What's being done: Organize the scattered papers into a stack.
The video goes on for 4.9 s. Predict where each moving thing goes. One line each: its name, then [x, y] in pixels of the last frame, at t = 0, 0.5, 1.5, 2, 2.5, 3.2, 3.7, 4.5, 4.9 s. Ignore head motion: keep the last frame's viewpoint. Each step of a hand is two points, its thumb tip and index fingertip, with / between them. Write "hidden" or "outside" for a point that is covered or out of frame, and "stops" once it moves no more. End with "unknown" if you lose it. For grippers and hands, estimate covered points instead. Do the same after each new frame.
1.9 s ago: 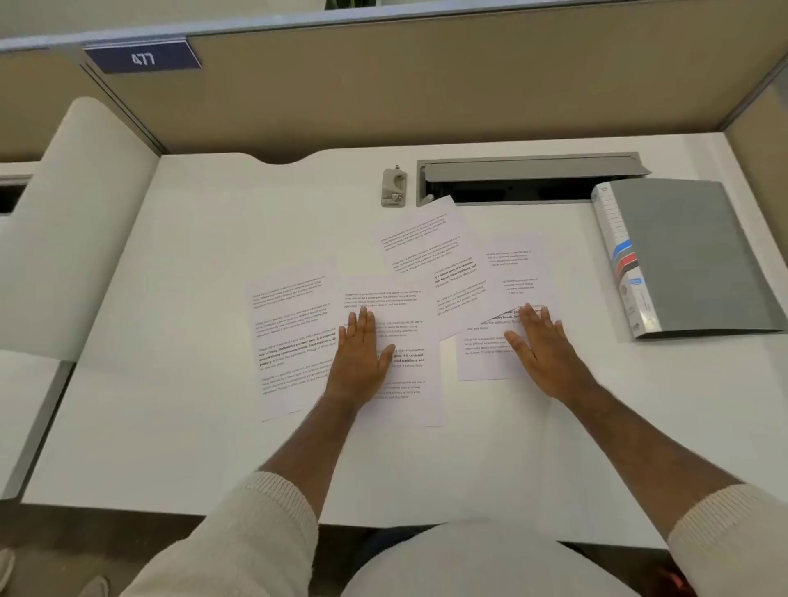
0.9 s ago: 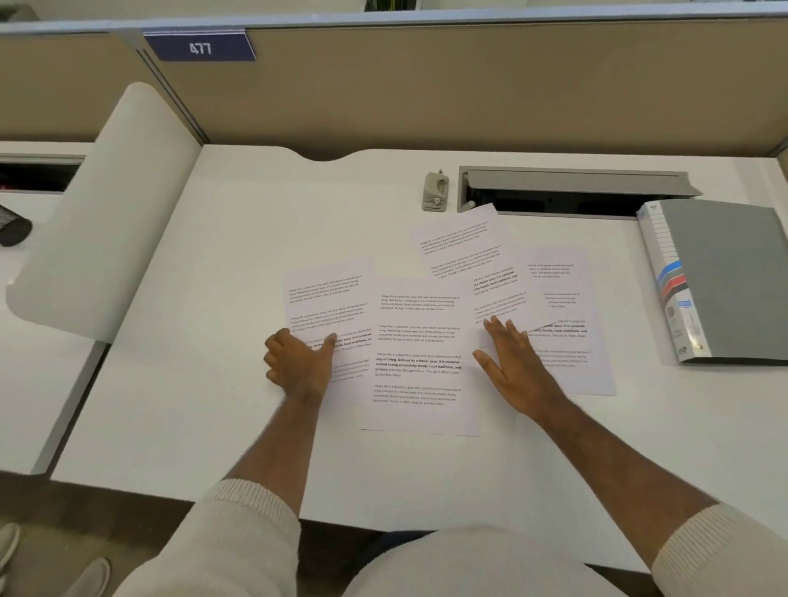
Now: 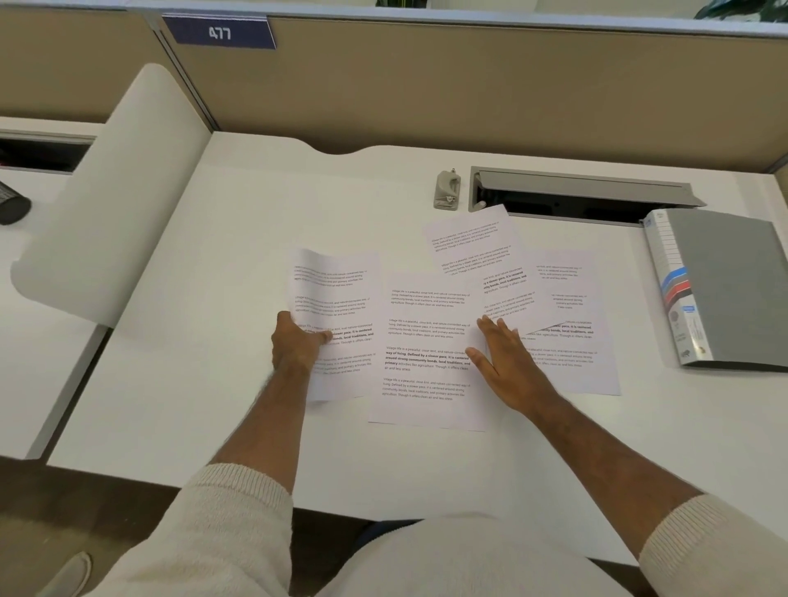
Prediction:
printed paper sheet: [336, 324] [342, 270] [510, 335] [535, 346] [544, 345] [557, 334] [553, 319] hidden hidden
printed paper sheet: [428, 348] [428, 348] [428, 348] [428, 350] [425, 348] [423, 320] [464, 326] [443, 316] [414, 273]
left hand: [330, 334]/[300, 326] [330, 276]/[311, 277] [437, 313]/[428, 317] [424, 344]/[372, 337] [415, 343]/[381, 340] [415, 306]/[405, 294] [443, 318]/[434, 305] [417, 331]/[410, 311] [394, 291]/[391, 268]
right hand: [472, 349]/[482, 321] [465, 340]/[474, 319] [539, 338]/[543, 315] [562, 341]/[564, 327] [570, 340]/[569, 325] [582, 332]/[585, 320] [541, 319]/[546, 302] [485, 331]/[488, 304] [453, 290]/[459, 264]

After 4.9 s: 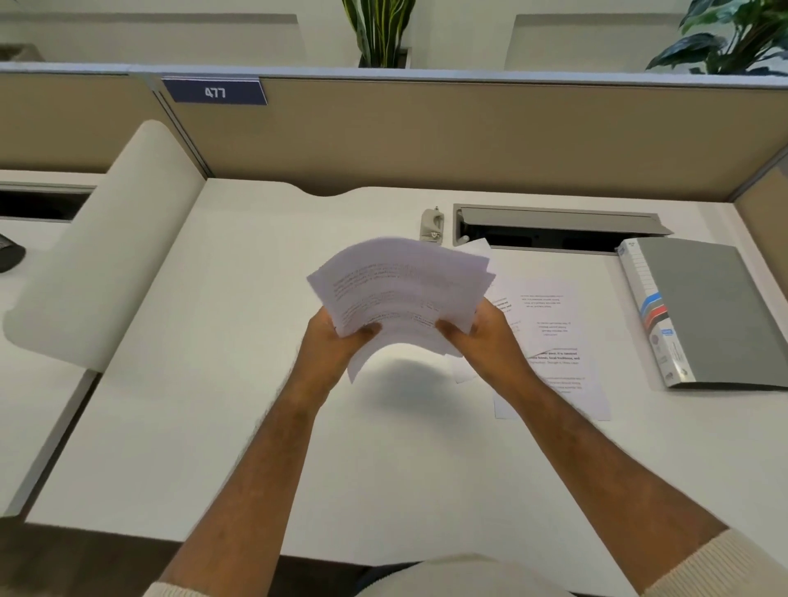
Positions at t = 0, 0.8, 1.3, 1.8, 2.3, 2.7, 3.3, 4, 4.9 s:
printed paper sheet: [401, 308] [406, 318] [389, 320] [370, 342] [376, 347] [388, 355] hidden hidden hidden
printed paper sheet: [495, 299] [495, 299] [495, 299] [475, 299] [473, 297] [425, 311] [401, 343] [427, 360] [420, 354]
left hand: [381, 326]/[378, 304] [385, 331]/[379, 311] [376, 336]/[367, 323] [358, 348]/[349, 333] [365, 356]/[350, 335] [378, 355]/[363, 336] [369, 344]/[372, 337] [387, 369]/[390, 344] [387, 369]/[399, 350]
right hand: [439, 322]/[443, 298] [435, 332]/[434, 313] [455, 343]/[455, 326] [452, 379]/[466, 339] [480, 347]/[469, 326] [424, 350]/[421, 327] [390, 399]/[392, 362] [463, 354]/[468, 341] [456, 358]/[463, 326]

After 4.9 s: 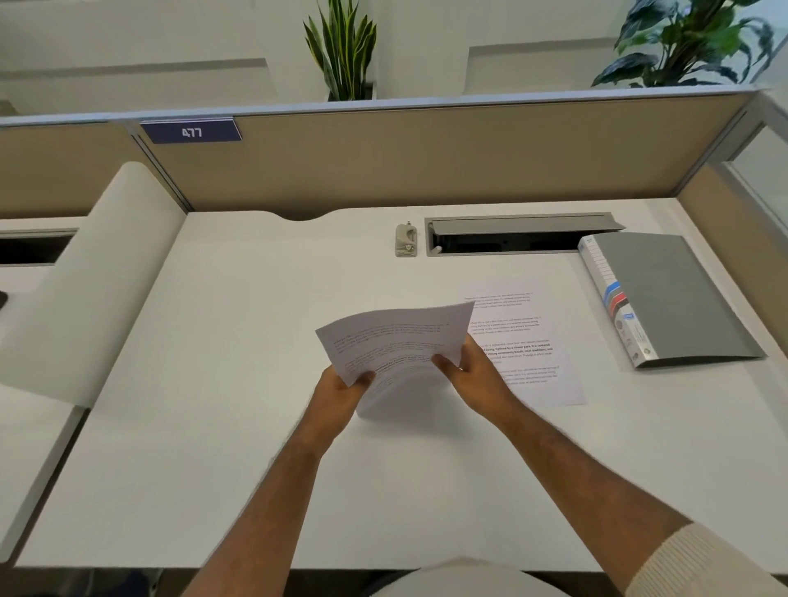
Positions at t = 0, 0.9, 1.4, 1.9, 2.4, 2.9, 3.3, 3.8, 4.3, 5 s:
printed paper sheet: [400, 354] [398, 396] [392, 402] [396, 405] [381, 410] hidden hidden hidden hidden hidden
printed paper sheet: [517, 338] [517, 338] [515, 342] [479, 357] [410, 381] [406, 400] [416, 396] [445, 361] [458, 370] [461, 357]
left hand: [371, 372]/[380, 352] [369, 408]/[368, 389] [367, 413]/[363, 395] [372, 411]/[366, 396] [373, 410]/[372, 398] [378, 402]/[378, 399] [386, 429]/[382, 399] [407, 393]/[407, 368] [428, 362]/[432, 347] [438, 352]/[441, 333]
right hand: [434, 355]/[438, 325] [478, 403]/[488, 384] [494, 401]/[509, 376] [479, 390]/[479, 385] [414, 416]/[417, 410] [400, 437]/[400, 426] [443, 425]/[459, 393] [479, 358]/[478, 342] [487, 359]/[493, 336] [494, 356]/[502, 339]

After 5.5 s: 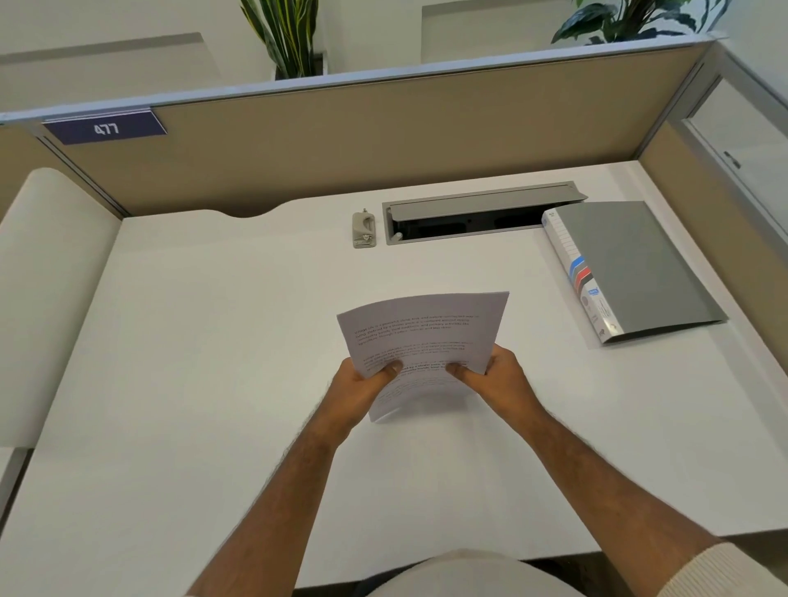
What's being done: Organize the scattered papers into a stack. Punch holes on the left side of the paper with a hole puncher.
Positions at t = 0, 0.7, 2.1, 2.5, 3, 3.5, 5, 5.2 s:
printed paper sheet: [424, 350] [426, 321] [436, 303] [437, 304] [443, 329] [453, 351] [451, 392] [447, 393]
small grey metal hole puncher: [363, 230] [363, 230] [364, 229] [364, 232] [357, 254] [365, 322] [385, 397] [385, 397]
left hand: [401, 358]/[402, 337] [397, 317]/[389, 305] [357, 222]/[357, 232] [354, 227]/[353, 233] [347, 252]/[343, 258] [355, 322]/[352, 331] [377, 393]/[373, 403] [377, 393]/[373, 403]
right hand: [448, 364]/[453, 344] [453, 337]/[456, 321] [461, 314]/[463, 302] [460, 317]/[463, 302] [465, 341]/[468, 324] [478, 365]/[481, 346] [472, 404]/[475, 378] [468, 404]/[471, 378]

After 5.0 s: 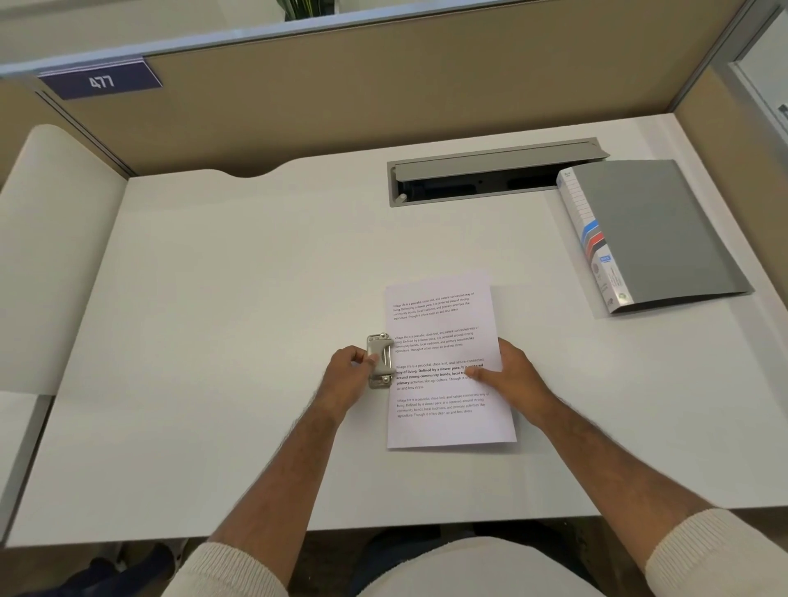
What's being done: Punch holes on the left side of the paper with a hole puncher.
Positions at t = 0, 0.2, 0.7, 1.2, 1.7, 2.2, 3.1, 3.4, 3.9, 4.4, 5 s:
left hand: [372, 357]/[368, 366] [372, 357]/[368, 366] [373, 357]/[366, 366] [368, 327]/[363, 343] [360, 315]/[361, 323] [357, 328]/[365, 321] [356, 326]/[364, 322] [358, 322]/[365, 324] [364, 324]/[365, 337] [368, 346]/[369, 363] [364, 330]/[366, 346]
right hand: [466, 370]/[471, 345] [461, 370]/[467, 345] [456, 366]/[463, 341] [456, 365]/[463, 343] [456, 364]/[461, 342] [454, 363]/[460, 342] [455, 364]/[461, 344] [457, 365]/[462, 344] [457, 367]/[463, 343] [458, 367]/[462, 343] [476, 355]/[480, 332]

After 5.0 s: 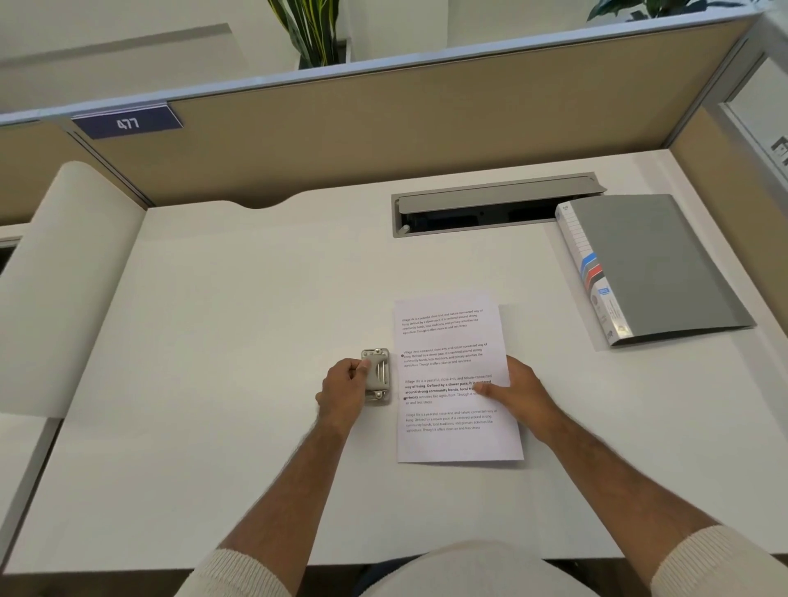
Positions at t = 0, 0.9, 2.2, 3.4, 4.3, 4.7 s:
printed paper sheet: [454, 377] [449, 323] [442, 308] [448, 356] [456, 383] [437, 375]
small grey metal hole puncher: [377, 375] [370, 266] [371, 225] stops
left hand: [365, 359]/[366, 375] [359, 250]/[361, 262] [360, 224]/[347, 233] [416, 359]/[414, 344] [422, 382]/[425, 364] [405, 385]/[404, 365]
right hand: [475, 387]/[479, 363] [467, 328]/[471, 311] [461, 315]/[466, 298] [478, 377]/[484, 353] [483, 397]/[484, 377] [466, 402]/[467, 380]

